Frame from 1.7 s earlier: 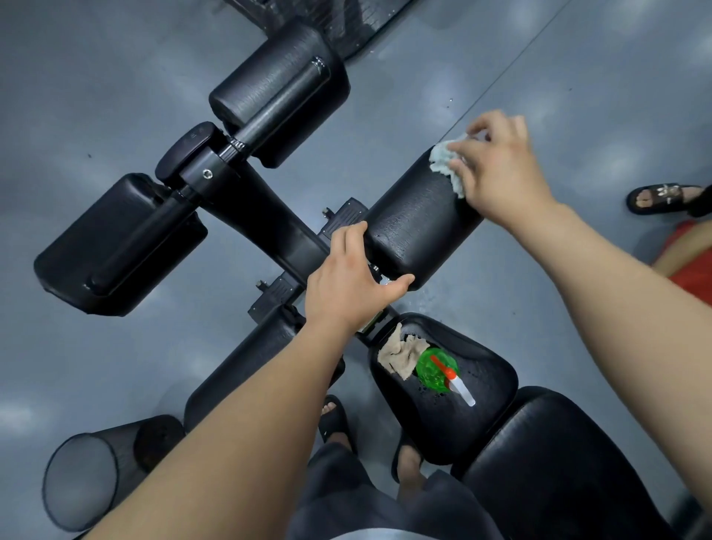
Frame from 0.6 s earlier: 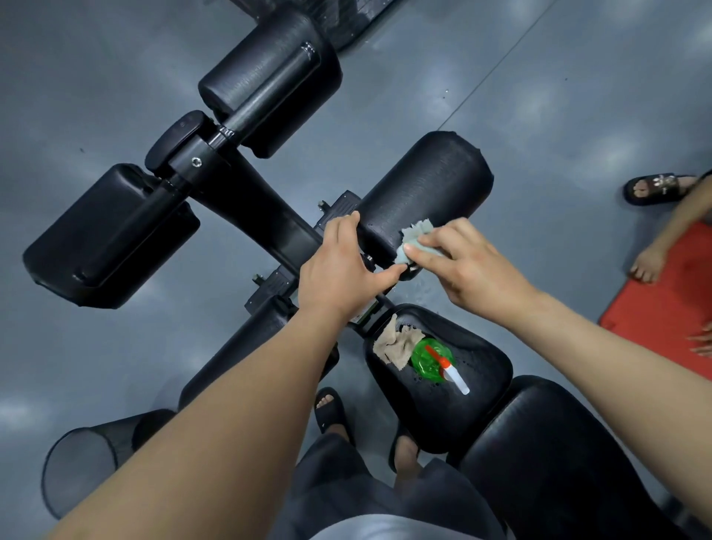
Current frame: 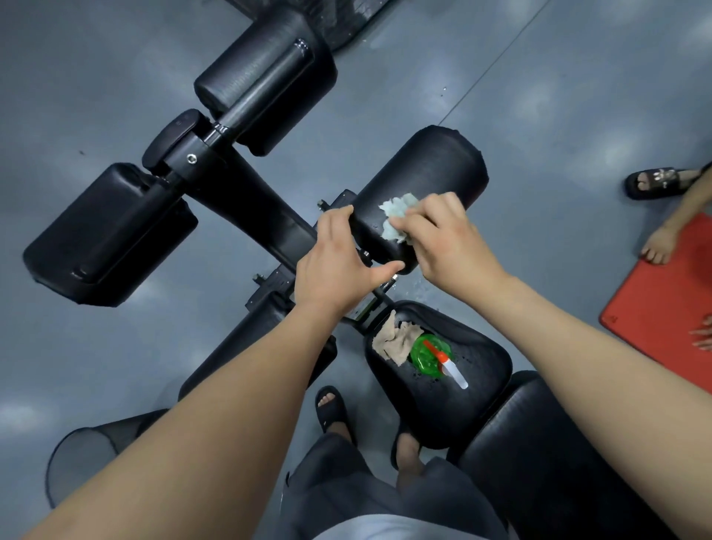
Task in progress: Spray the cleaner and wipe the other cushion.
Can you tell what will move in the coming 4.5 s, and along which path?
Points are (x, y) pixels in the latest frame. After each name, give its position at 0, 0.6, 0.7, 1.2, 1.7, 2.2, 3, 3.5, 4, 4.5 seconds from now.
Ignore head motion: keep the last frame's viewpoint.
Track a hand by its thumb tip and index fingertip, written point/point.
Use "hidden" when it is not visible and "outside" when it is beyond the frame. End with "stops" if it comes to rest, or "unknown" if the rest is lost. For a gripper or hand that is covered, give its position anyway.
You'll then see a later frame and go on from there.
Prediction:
pale blue-green cloth: (396, 215) (405, 171) (380, 210) (428, 146) (449, 146) (429, 149) (381, 194) (441, 140) (387, 189) (391, 176)
left hand: (402, 261)/(349, 206) (403, 262)/(346, 208) (397, 260)/(346, 208) (405, 258)/(347, 207) (398, 248)/(343, 198) (403, 254)/(347, 204) stops
right hand: (415, 228)/(401, 220) (428, 190)/(409, 180) (405, 226)/(384, 214) (446, 150)/(433, 141) (468, 174)/(454, 140) (448, 182)/(428, 153) (411, 221)/(384, 199) (459, 171)/(443, 142) (418, 208)/(383, 190) (416, 195)/(383, 170)

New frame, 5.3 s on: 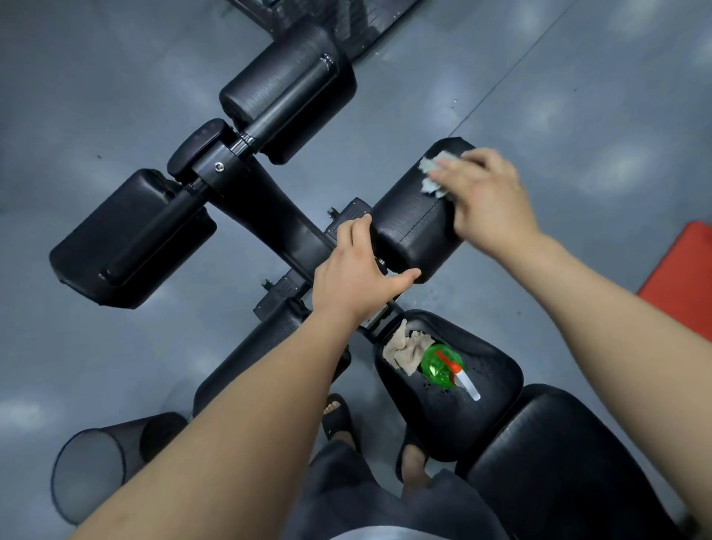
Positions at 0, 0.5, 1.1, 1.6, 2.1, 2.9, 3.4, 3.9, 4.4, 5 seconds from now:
pale blue-green cloth: (434, 174) (497, 174) (428, 161) (462, 145) (393, 214) (465, 181) (419, 184) (396, 211) (402, 212) (368, 339)
left hand: (418, 268)/(366, 214) (420, 268)/(363, 206) (421, 269)/(365, 212) (422, 272)/(366, 212) (421, 271)/(369, 214) (419, 265)/(366, 210) (416, 267)/(366, 212) (418, 269)/(369, 216) (415, 271)/(366, 219) (335, 346)/(341, 328)
right hand: (462, 199)/(433, 169) (507, 182)/(490, 179) (447, 190)/(424, 167) (489, 171)/(464, 142) (428, 236)/(392, 221) (478, 211)/(456, 184) (450, 207)/(413, 185) (428, 232)/(391, 215) (427, 243)/(399, 223) (372, 333)/(369, 333)

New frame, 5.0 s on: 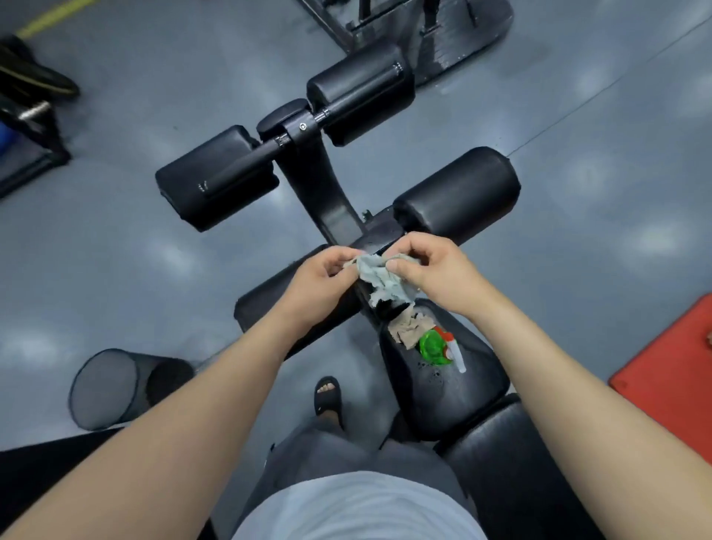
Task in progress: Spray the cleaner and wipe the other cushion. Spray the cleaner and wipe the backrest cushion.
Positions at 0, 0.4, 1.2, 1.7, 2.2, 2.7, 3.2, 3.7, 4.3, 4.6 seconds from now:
pale blue-green cloth: (384, 278) (314, 286) (294, 298) (310, 289) (282, 316) stops
beige cloth: (409, 327) (409, 327) (409, 327) (409, 327) (409, 327) (409, 327) (408, 336) (393, 385) (387, 411) (386, 439)
green spray bottle: (438, 347) (438, 347) (438, 347) (438, 347) (438, 347) (438, 347) (449, 368) (467, 404) (483, 437) (473, 495)
left hand: (360, 269)/(367, 258) (279, 249)/(290, 261) (246, 255)/(248, 241) (303, 308)/(282, 269) (358, 432)/(349, 403) (393, 373)/(390, 357) (399, 344)/(397, 338) (387, 385)/(385, 389) (376, 411)/(378, 417) (375, 438)/(378, 444)
right hand: (390, 264)/(388, 262) (321, 265)/(327, 272) (324, 311)/(330, 321) (412, 365)/(406, 375) (496, 396)/(494, 407) (435, 372)/(449, 318) (445, 362)/(444, 332) (449, 378)/(456, 383) (465, 407)/(471, 407) (444, 465)/(450, 458)

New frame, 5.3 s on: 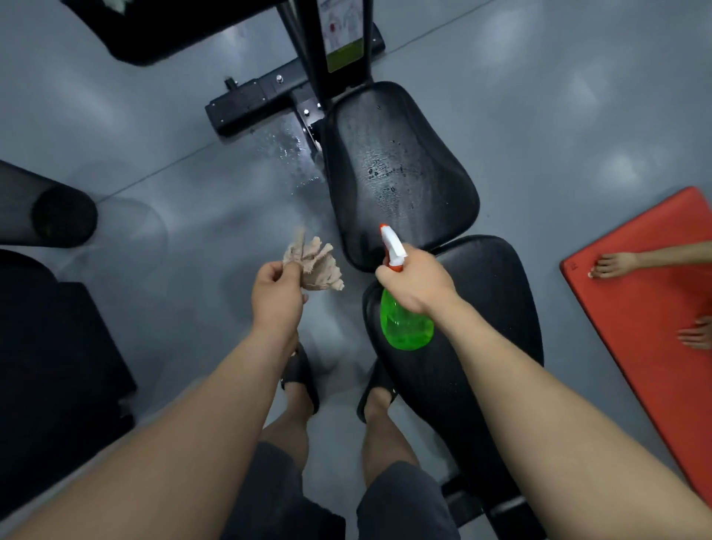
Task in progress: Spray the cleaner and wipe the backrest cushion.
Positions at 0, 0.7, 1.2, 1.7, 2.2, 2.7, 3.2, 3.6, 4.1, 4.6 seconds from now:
beige cloth: (316, 264) (265, 287) (277, 285) (278, 253) (265, 253) (288, 250) (281, 247) (277, 251) (273, 238) (331, 224)
green spray bottle: (405, 310) (322, 302) (326, 267) (327, 271) stops
left hand: (294, 264)/(295, 270) (257, 295)/(253, 295) (268, 281)/(274, 276) (270, 250)/(274, 250) (258, 237)/(262, 238) (258, 237)/(260, 244) (267, 258)/(270, 235) (240, 239)/(248, 247) (249, 221)/(260, 228) (318, 219)/(314, 230)
right hand: (382, 270)/(386, 265) (305, 283)/(313, 287) (320, 269)/(324, 267) (321, 257)/(326, 250) (275, 255)/(277, 249) (299, 240)/(296, 243) (286, 238)/(288, 242) (277, 224)/(283, 220) (299, 217)/(291, 211) (350, 213)/(365, 224)

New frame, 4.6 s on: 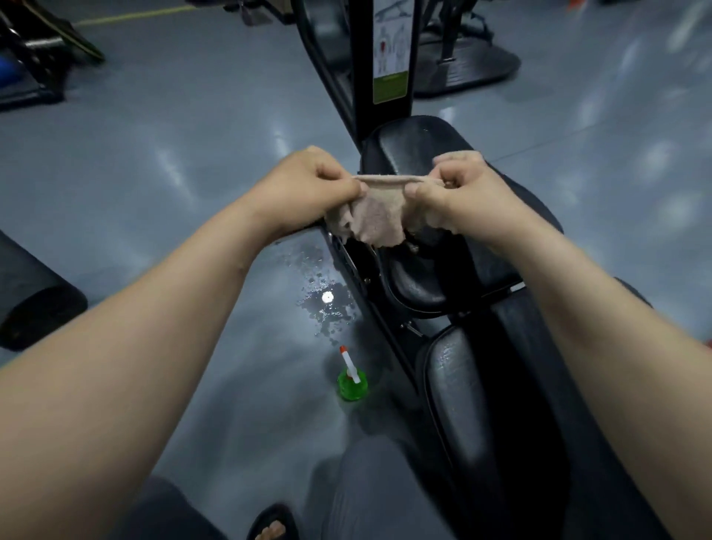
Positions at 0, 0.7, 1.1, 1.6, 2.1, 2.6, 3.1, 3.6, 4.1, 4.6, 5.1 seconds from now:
beige cloth: (378, 208) (519, 189) (483, 172) (439, 125) (436, 127) (443, 153) (432, 155) (404, 138) (396, 129) (386, 125) (381, 133)
left hand: (363, 191)/(355, 209) (387, 167)/(386, 178) (377, 180)/(360, 193) (373, 180)/(359, 192) (373, 181)/(361, 194) (373, 180)/(362, 193) (374, 182)/(364, 193) (374, 182)/(365, 195) (373, 184)/(364, 191) (368, 188)/(363, 190) (364, 193)/(363, 194)
right hand: (408, 186)/(428, 202) (529, 171)/(514, 161) (490, 186)/(481, 165) (444, 132)/(438, 116) (450, 137)/(436, 121) (465, 165)/(440, 146) (449, 165)/(429, 159) (414, 143)/(397, 138) (413, 134)/(391, 126) (399, 125)/(381, 118) (399, 131)/(375, 125)

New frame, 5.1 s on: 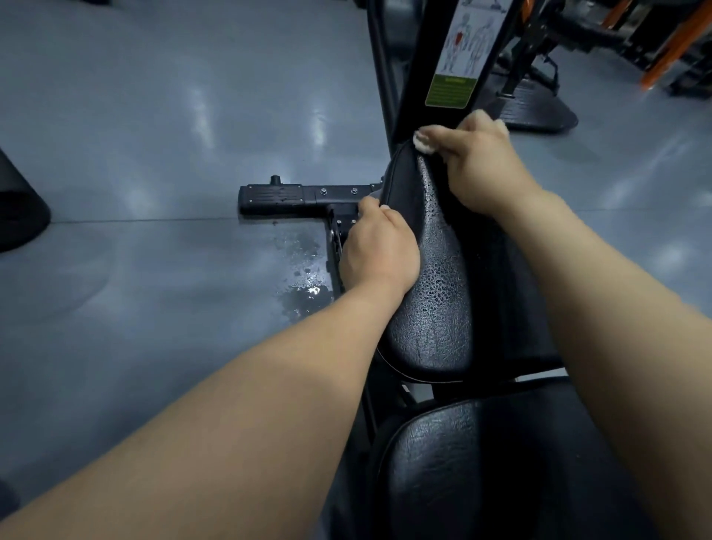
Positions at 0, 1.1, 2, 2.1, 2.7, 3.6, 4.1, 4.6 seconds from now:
beige cloth: (424, 141) (407, 151) (454, 207) (463, 228) (480, 177) (502, 202) (481, 140) (500, 153)
left hand: (381, 205)/(380, 206) (376, 213)/(376, 209) (377, 209)/(376, 215) (381, 208)/(377, 212) (412, 225)/(393, 203) (408, 228)/(394, 207) stops
right hand: (447, 146)/(420, 130) (440, 149)/(401, 141) (481, 220)/(451, 204) (489, 241)/(458, 225) (493, 193)/(477, 177) (524, 213)/(500, 203) (503, 152)/(481, 139) (515, 170)/(493, 151)

